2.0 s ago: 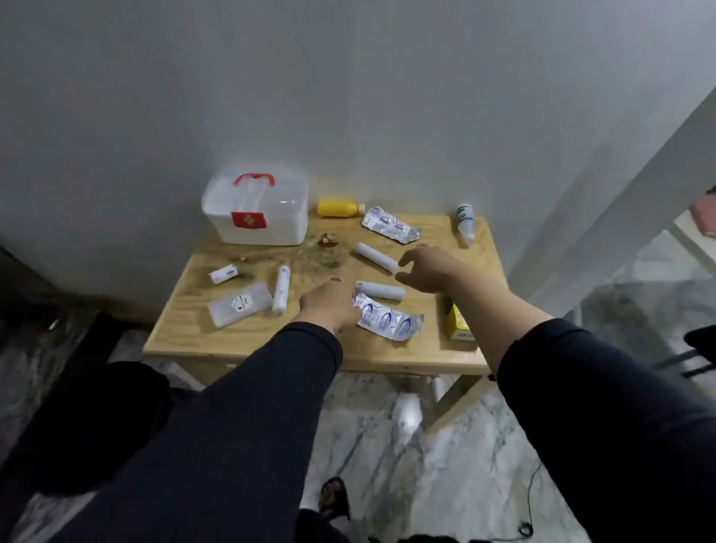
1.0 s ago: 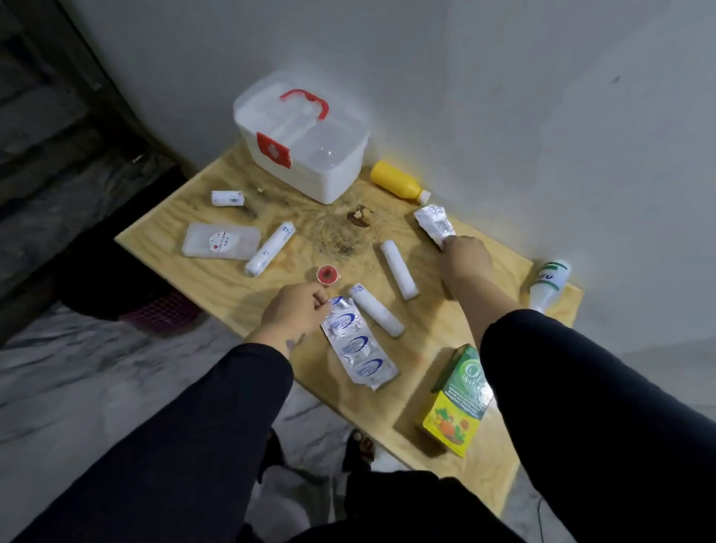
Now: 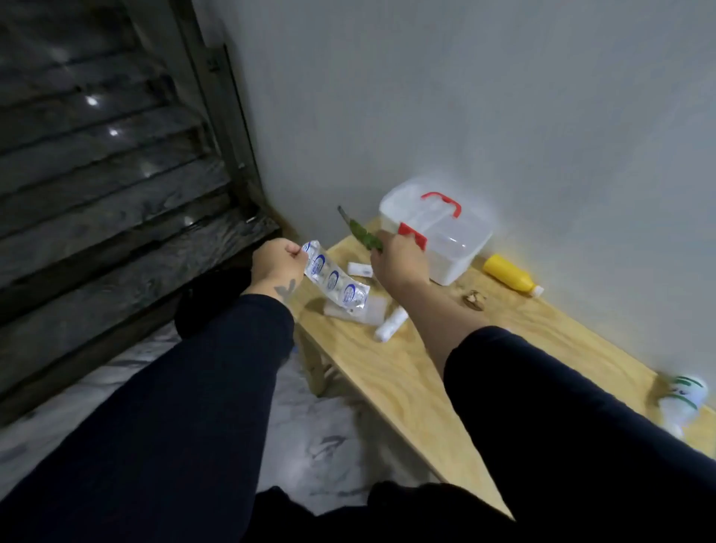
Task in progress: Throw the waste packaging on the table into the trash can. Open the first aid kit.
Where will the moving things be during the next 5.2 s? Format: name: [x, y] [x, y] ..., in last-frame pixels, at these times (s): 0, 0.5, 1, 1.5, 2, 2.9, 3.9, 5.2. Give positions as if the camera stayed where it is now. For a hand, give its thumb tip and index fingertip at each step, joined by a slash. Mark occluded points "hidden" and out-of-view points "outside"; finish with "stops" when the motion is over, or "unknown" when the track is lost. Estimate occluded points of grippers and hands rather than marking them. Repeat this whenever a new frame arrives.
silver foil strip with blue logos: [335, 279] [222, 270] [213, 264] [211, 283] [211, 283] hidden hidden hidden
silver and green foil wrapper: [360, 232] [243, 246] [215, 242] hidden hidden hidden hidden hidden
first aid kit with clear lid and red handle: [436, 230] [436, 230] [436, 230] [436, 230] [436, 230] [435, 231] [419, 237] [431, 223]
left hand: [301, 254]/[303, 263] [190, 249]/[195, 254] [182, 245]/[185, 246] [186, 238]/[189, 239] [271, 194]/[286, 188] [403, 226]/[434, 197] [389, 218]/[423, 194] [458, 167]/[481, 158]
right hand: [381, 250]/[375, 246] [258, 258]/[258, 259] [232, 251]/[230, 253] [221, 243]/[225, 241] [287, 202]/[297, 194] [413, 254]/[437, 223] [408, 239]/[421, 215] [458, 238]/[487, 241]

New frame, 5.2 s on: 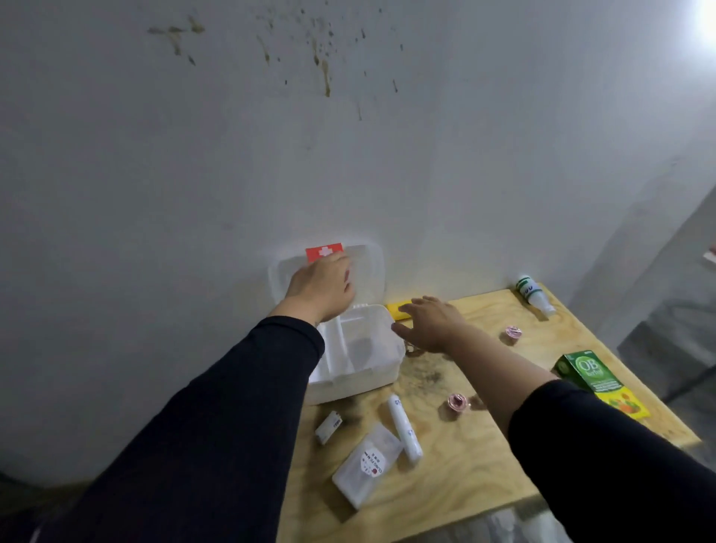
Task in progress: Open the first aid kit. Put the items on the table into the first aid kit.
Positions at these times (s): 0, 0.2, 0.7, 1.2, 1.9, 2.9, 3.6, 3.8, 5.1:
green and yellow medicine box: [601, 385] [601, 385] [601, 385] [602, 384] [492, 304] [356, 343] [357, 349] stops
clear plastic case with sticker: [367, 465] [367, 465] [367, 465] [367, 465] [367, 465] [367, 465] [367, 465] [367, 465] [389, 331]
left hand: [350, 277]/[352, 257] [417, 322]/[417, 305] [561, 397]/[547, 379] [588, 396]/[574, 383] [468, 342]/[453, 335] [350, 366]/[314, 337] stops
right hand: [392, 324]/[400, 307] [449, 344]/[459, 327] [625, 428]/[638, 407] [615, 414]/[631, 396] [520, 322]/[522, 285] [365, 345]/[363, 327] [361, 346]/[355, 331] [369, 395]/[357, 387] [401, 340]/[391, 311]

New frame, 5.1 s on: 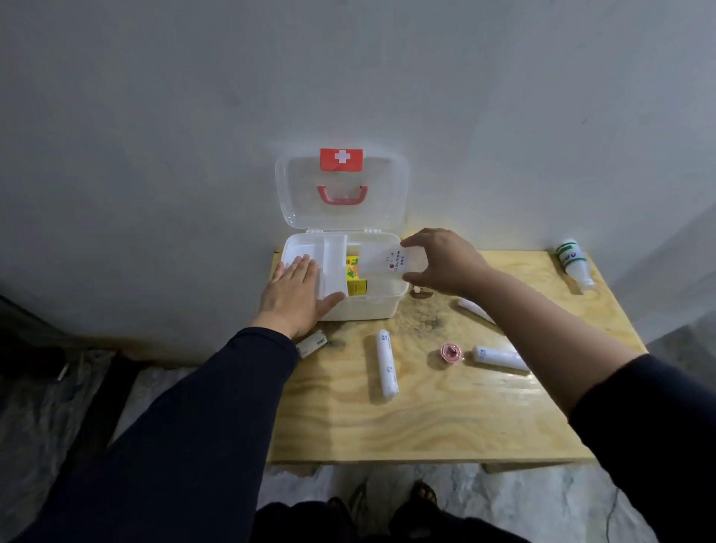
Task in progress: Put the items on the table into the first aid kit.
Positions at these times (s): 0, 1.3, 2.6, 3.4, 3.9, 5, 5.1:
clear plastic case with sticker: [394, 261] [358, 263] stops
yellow bottle with white cap: [431, 247] [431, 247] [438, 224] [380, 259] hidden [382, 250] [382, 250]
white bottle with green label: [574, 263] [574, 263] [574, 263] [574, 263] [574, 263] [588, 255] [568, 254]
left hand: [342, 291]/[310, 256] [346, 282]/[313, 250] [349, 283]/[317, 249] [351, 283]/[319, 249] [448, 229]/[438, 221] [554, 266]/[532, 258] [542, 264]/[520, 254]
right hand: [404, 273]/[402, 241] [389, 241]/[388, 228] [448, 196]/[448, 190] [387, 245]/[383, 228] [487, 251]/[481, 241] [597, 238]/[593, 227] [580, 229]/[576, 219]

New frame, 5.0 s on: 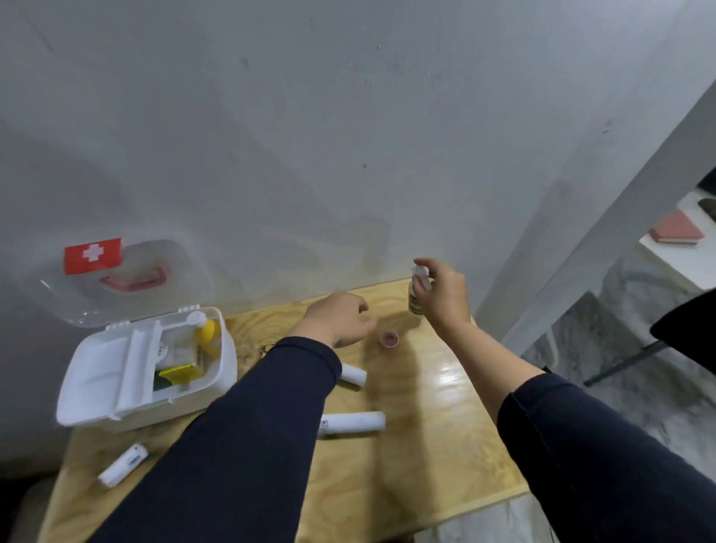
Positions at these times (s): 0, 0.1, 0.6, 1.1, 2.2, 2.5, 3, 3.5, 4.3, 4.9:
white bottle with green label: [418, 291] [391, 298] [202, 326] [198, 365] [197, 358] stops
white wrapped bandage roll: [351, 374] [351, 374] [351, 374] [351, 374] [351, 374] [336, 386] [174, 318] [152, 344] [169, 366] [169, 366]
white wrapped bandage roll: [352, 422] [352, 422] [352, 422] hidden [346, 421] [339, 416] [166, 350] [153, 369] [158, 386] [158, 386]
white wrapped bandage roll: [213, 469] [213, 469] [213, 469] [213, 469] [213, 469] [213, 469] [213, 469] [213, 469] [211, 469] [129, 500]
left hand: [377, 315]/[366, 304] [358, 320]/[347, 305] [188, 363]/[182, 336] [172, 380]/[149, 349] [165, 389]/[124, 357] [163, 388]/[122, 356] [132, 397]/[106, 361] [138, 397]/[112, 361] [121, 396]/[94, 360] [82, 515]/[63, 471]
right hand: [418, 275]/[416, 262] [391, 273]/[390, 261] [187, 293]/[196, 275] [188, 357]/[188, 339] [330, 431]/[348, 411] [316, 421]/[339, 424] [148, 367]/[173, 347] [142, 383]/[154, 345] [193, 458]/[206, 421] [122, 501]/[107, 495]

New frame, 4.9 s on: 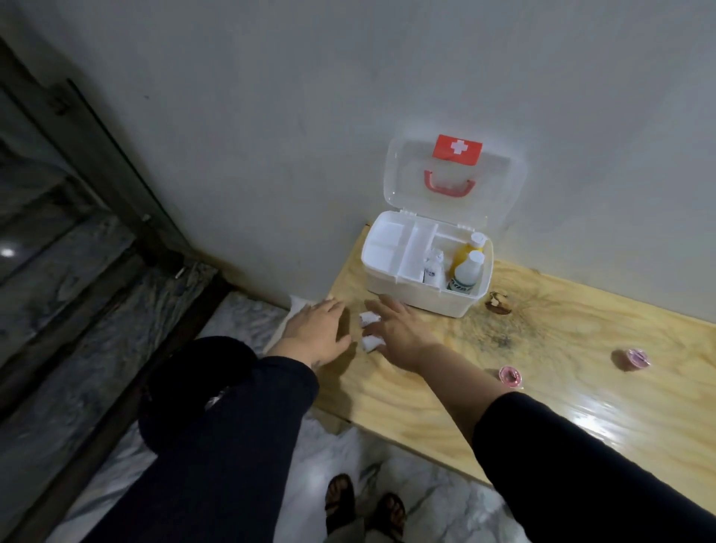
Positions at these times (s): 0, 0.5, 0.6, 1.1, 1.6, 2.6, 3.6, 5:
white wrapped bandage roll: [375, 343] [381, 279] [385, 263] [414, 239] [414, 256] stops
small white gauze roll: [370, 319] [374, 263] [381, 248] hidden hidden [381, 258] stops
small red cup with foil lid: [509, 376] hidden hidden hidden hidden hidden hidden [406, 218]
small pink cup with foil lid: [637, 358] [637, 358] [637, 358] [637, 358] [637, 358] [637, 358] [635, 317] [385, 214]
left hand: [352, 332]/[342, 296] [339, 278]/[337, 256] [343, 261]/[348, 234] [386, 260]/[390, 223] [401, 241]/[401, 222] [526, 346]/[530, 339] [577, 328]/[575, 319] [396, 268]/[382, 228]
right hand: [373, 340]/[361, 329] [362, 272]/[370, 265] [368, 250]/[375, 246] [407, 217]/[419, 224] [439, 233]/[450, 229] [535, 380]/[527, 366] [632, 320]/[615, 308] [399, 222]/[397, 206]

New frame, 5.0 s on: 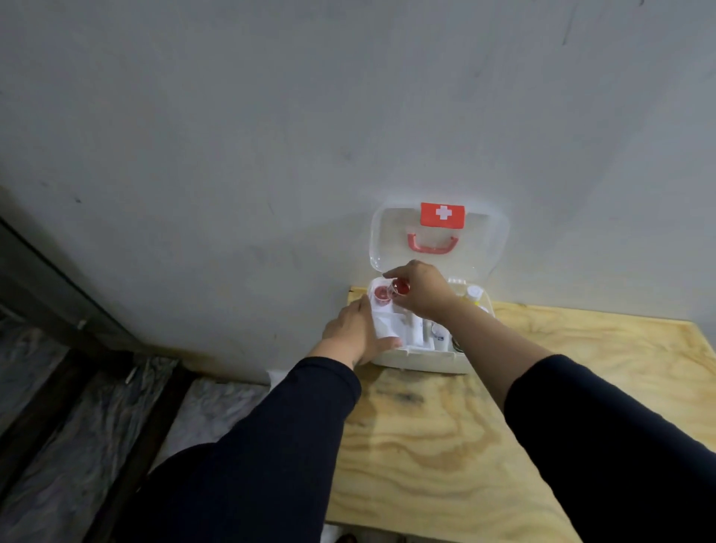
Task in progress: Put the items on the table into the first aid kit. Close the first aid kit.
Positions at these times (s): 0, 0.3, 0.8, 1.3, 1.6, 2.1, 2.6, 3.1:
first aid kit with clear lid and red handle: [433, 293] [433, 293] [433, 293] [432, 294] [434, 319] [431, 327] [425, 307] [424, 303]
small red cup with foil lid: [401, 287] [397, 297] [398, 304] [398, 304] [398, 304] [398, 304] hidden hidden
left hand: [403, 341]/[374, 298] [401, 340]/[370, 293] [395, 301]/[368, 266] [408, 229]/[391, 202] [414, 262]/[402, 238] [423, 353]/[409, 317] [413, 323]/[411, 277] [409, 317]/[409, 269]
right hand: [395, 292]/[387, 275] [399, 303]/[394, 296] [406, 278]/[401, 258] [455, 225]/[457, 202] [463, 284]/[463, 264] [456, 387]/[452, 356] [437, 331]/[448, 285] [441, 321]/[446, 276]

